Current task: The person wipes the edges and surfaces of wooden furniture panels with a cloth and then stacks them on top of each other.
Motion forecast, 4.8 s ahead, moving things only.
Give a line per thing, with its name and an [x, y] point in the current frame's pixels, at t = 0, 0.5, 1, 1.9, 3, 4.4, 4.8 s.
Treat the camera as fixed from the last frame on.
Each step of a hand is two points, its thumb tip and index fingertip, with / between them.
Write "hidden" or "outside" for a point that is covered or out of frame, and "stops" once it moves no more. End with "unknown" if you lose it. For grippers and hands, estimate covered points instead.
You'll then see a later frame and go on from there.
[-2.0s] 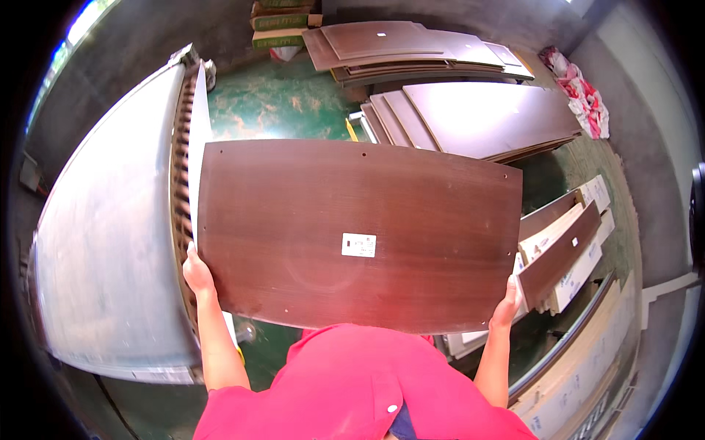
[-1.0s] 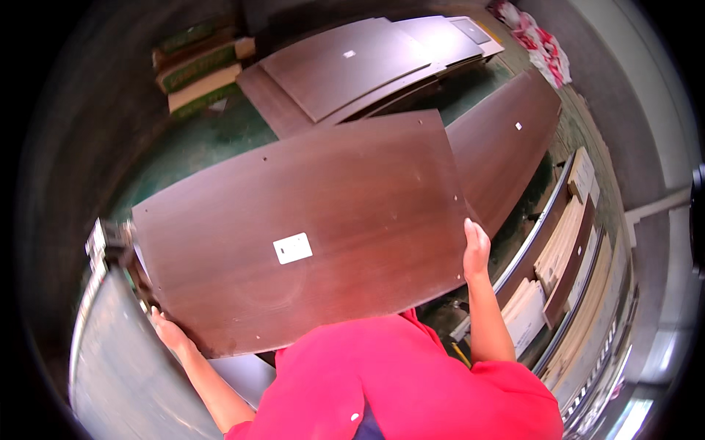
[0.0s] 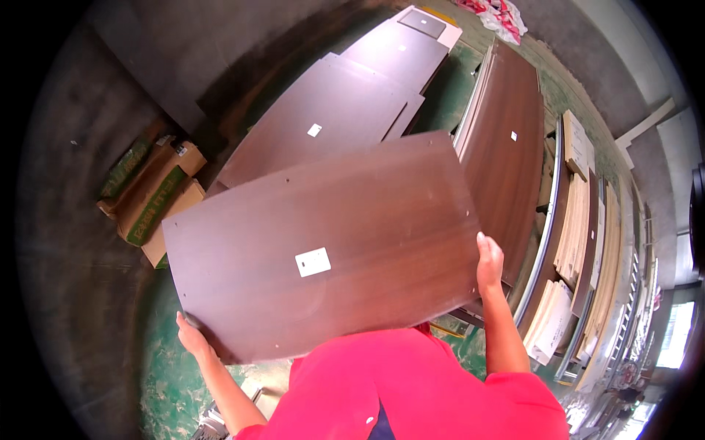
brown wooden panel with white label: [319, 249] [339, 171] [376, 103] [427, 37] [392, 36] [377, 42] [375, 41]
left hand: [178, 312]/[193, 313] [193, 258]/[206, 268] [237, 189]/[246, 206] [346, 64]/[346, 82] [367, 72]/[371, 84] [382, 67]/[378, 84] [397, 74]/[388, 83]
right hand: [483, 234]/[479, 246] [465, 156]/[463, 169] [468, 88]/[470, 102] [479, 39]/[483, 50] [419, 24]/[422, 29] [414, 42]/[416, 47] [411, 47]/[409, 41]

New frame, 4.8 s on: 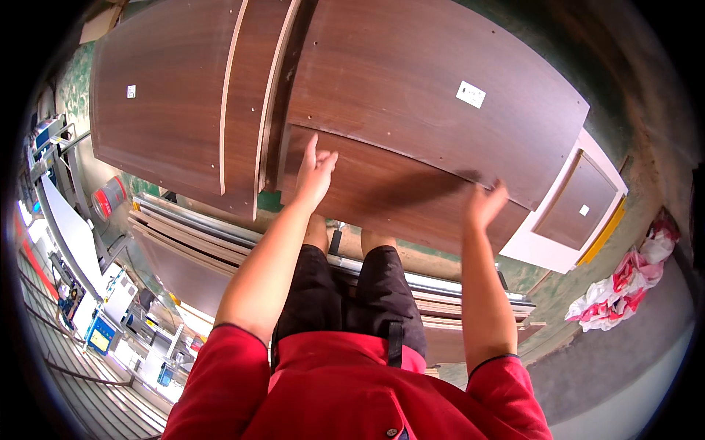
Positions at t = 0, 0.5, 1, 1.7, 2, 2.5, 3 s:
left hand: [335, 155]/[318, 137] [271, 269]/[267, 260] [246, 276]/[250, 273] [282, 294]/[300, 284] [230, 306]/[240, 295] [298, 264]/[313, 253] [188, 264]/[197, 250]
right hand: [477, 184]/[499, 179] [366, 169]/[374, 140] [343, 242]/[333, 223] [296, 154]/[294, 135] [256, 142]/[261, 132] [160, 190]/[166, 183] [104, 174]/[110, 169]

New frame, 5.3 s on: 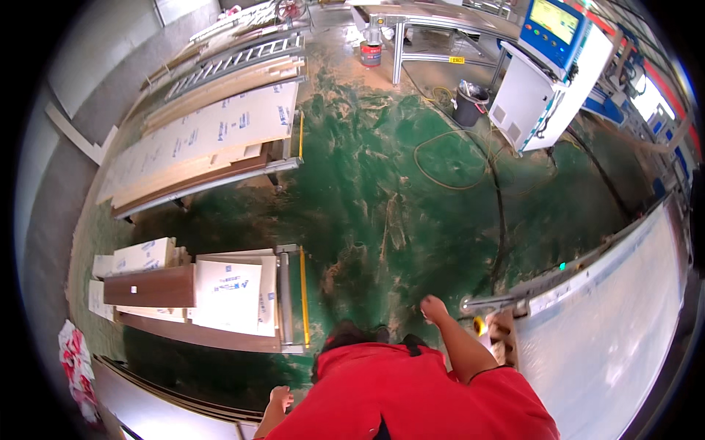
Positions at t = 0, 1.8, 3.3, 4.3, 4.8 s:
small gray wiping cloth: hidden hidden [390, 9] [483, 25] [486, 32]
left hand: [290, 387]/[294, 392] [352, 93]/[352, 95] [388, 7]/[387, 8] [418, 14]/[413, 15] [418, 15]/[413, 17]
right hand: [423, 304]/[423, 307] [430, 128]/[430, 133] [455, 55]/[454, 55] [486, 23]/[486, 24] [486, 29]/[487, 31]

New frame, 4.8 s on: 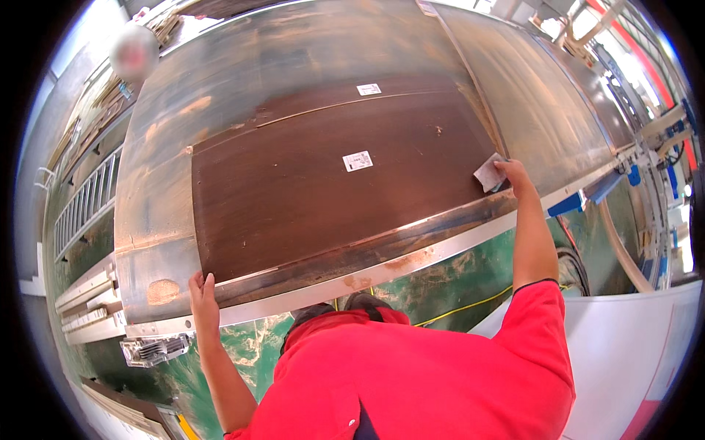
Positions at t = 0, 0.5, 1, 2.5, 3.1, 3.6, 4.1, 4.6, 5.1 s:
brown wooden panel with white label: [347, 179] [324, 182] [284, 171] [245, 119] [247, 122] [242, 119] [204, 137] [146, 158] [152, 144]
small gray wiping cloth: [490, 173] [504, 166] [531, 119] [472, 43] [362, 28] [139, 98] [131, 109] [128, 112] [57, 232]
left hand: [207, 277]/[202, 271] [162, 266]/[168, 274] [68, 226]/[79, 237] [82, 167]/[82, 158] [72, 182]/[75, 177] [66, 186]/[68, 175] [65, 193]/[66, 189] [85, 193]/[83, 183] [97, 179]/[92, 172]
right hand: [494, 164]/[493, 166] [510, 156]/[508, 158] [536, 107]/[535, 114] [481, 48]/[480, 33] [384, 43]/[375, 17] [138, 120]/[138, 89] [129, 126]/[130, 97] [137, 116]/[125, 97] [57, 244]/[55, 232]

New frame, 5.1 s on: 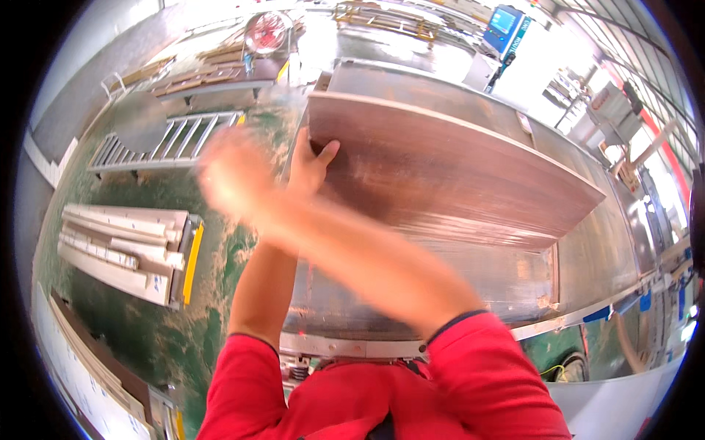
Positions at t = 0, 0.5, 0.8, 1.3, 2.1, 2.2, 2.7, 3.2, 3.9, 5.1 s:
brown wooden panel with white label: [446, 170] [421, 174] [433, 173] [434, 179] [433, 177] [431, 175] [444, 190] [442, 188] [439, 193] [418, 176]
small gray wiping cloth: [220, 159] [288, 84] [317, 109] [258, 108] [485, 130] [505, 138] [616, 212] [574, 177] [594, 204] [479, 124]
left hand: [323, 146]/[310, 131] [319, 152]/[307, 135] [325, 152]/[313, 136] [307, 150]/[296, 136] [292, 142]/[289, 131] [287, 143]/[285, 135] [278, 151]/[278, 142] [282, 152]/[280, 140] [266, 145]/[266, 136] [299, 148]/[295, 136]
right hand: [207, 177]/[214, 157] [306, 107]/[295, 77] [325, 117]/[323, 94] [258, 127]/[254, 96] [495, 144]/[495, 132] [517, 153]/[515, 141] [616, 217]/[616, 212] [577, 188]/[574, 171] [595, 214]/[594, 208] [488, 133]/[483, 118]

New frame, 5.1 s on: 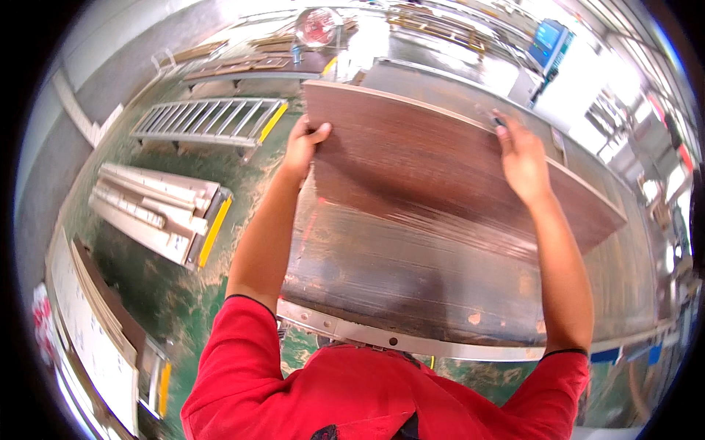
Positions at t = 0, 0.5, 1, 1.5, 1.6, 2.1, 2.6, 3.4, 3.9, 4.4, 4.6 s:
brown wooden panel with white label: [441, 170] [407, 168] [417, 171] [423, 168] [414, 166] [416, 166] [450, 188] [435, 175] [435, 171] [438, 175] [438, 176]
small gray wiping cloth: [499, 121] [319, 80] [332, 57] [347, 33] [351, 28] [461, 209] [496, 299] stops
left hand: [332, 126]/[330, 116] [345, 136]/[341, 125] [345, 142]/[341, 129] [344, 141]/[345, 136] [344, 140]/[346, 135] [334, 136]/[340, 130] [301, 135]/[311, 132] [305, 148]/[308, 153] [314, 200]/[309, 194] [304, 188]/[304, 188] [297, 183]/[299, 185]
right hand: [506, 130]/[503, 115] [330, 94]/[321, 76] [327, 129]/[329, 116] outside [362, 29]/[366, 18] [479, 214]/[475, 208] [552, 291]/[557, 282] [529, 145]/[536, 136] [522, 120]/[527, 119] stops

